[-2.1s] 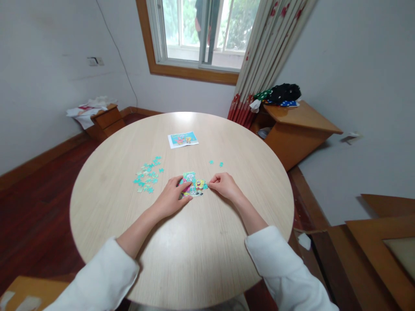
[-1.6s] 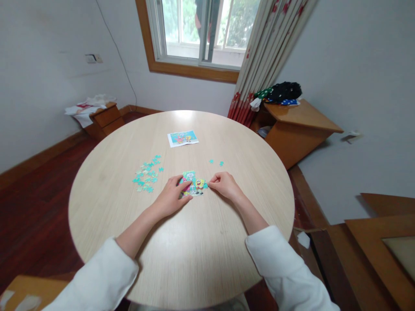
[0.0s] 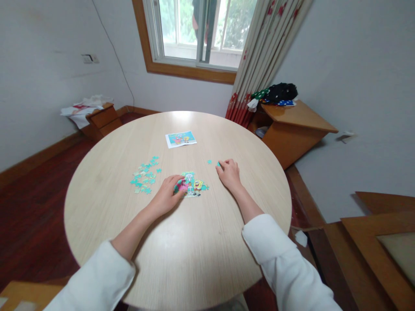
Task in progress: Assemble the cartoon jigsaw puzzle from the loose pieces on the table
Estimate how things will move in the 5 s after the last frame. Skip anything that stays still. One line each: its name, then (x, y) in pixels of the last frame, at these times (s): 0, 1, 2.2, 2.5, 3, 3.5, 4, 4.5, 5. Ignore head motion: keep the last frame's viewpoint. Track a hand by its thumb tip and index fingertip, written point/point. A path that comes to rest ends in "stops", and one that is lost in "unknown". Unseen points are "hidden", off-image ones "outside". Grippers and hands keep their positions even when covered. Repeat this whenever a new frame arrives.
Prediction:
small turquoise jigsaw piece: (219, 164) (216, 168) (215, 168) (214, 168) (212, 168) (214, 165) (213, 167) (208, 172) (208, 174)
left hand: (186, 188)/(186, 179) (179, 183)/(181, 178) (174, 181)/(173, 183) (174, 182)/(172, 185) stops
right hand: (218, 167)/(217, 163) (217, 169)/(217, 168) (216, 171)/(215, 170) (215, 169)/(213, 170) (212, 170)/(211, 168) (214, 167)/(214, 165) (215, 166)/(213, 165) (210, 170)/(210, 168) (210, 173)/(207, 169)

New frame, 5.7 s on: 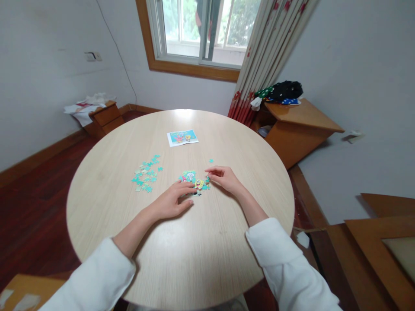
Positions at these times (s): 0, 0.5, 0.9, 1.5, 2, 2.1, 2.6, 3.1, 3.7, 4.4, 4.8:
left hand: (192, 201)/(200, 193) (193, 203)/(198, 194) (197, 207)/(203, 192) (199, 207)/(203, 192) (200, 206)/(203, 191) (199, 206)/(203, 192) (199, 206)/(203, 192) (193, 193)/(197, 181) (175, 181)/(173, 183) (173, 184)/(171, 185) (176, 179)/(174, 182)
right hand: (208, 176)/(204, 173) (205, 178)/(202, 176) (205, 178)/(202, 177) (205, 179)/(202, 178) (205, 180)/(202, 179) (205, 180)/(202, 179) (205, 180)/(201, 176) (207, 181)/(203, 174) (208, 183)/(202, 175) (207, 186)/(200, 177) (220, 167)/(215, 164)

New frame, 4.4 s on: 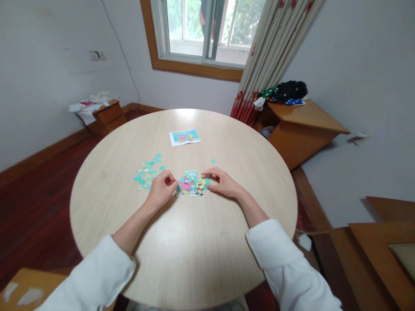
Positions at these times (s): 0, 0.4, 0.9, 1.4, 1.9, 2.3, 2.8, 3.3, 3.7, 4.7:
right hand: (208, 187)/(201, 177) (222, 167)/(217, 165) (213, 167)/(211, 164) (213, 168)/(212, 165) stops

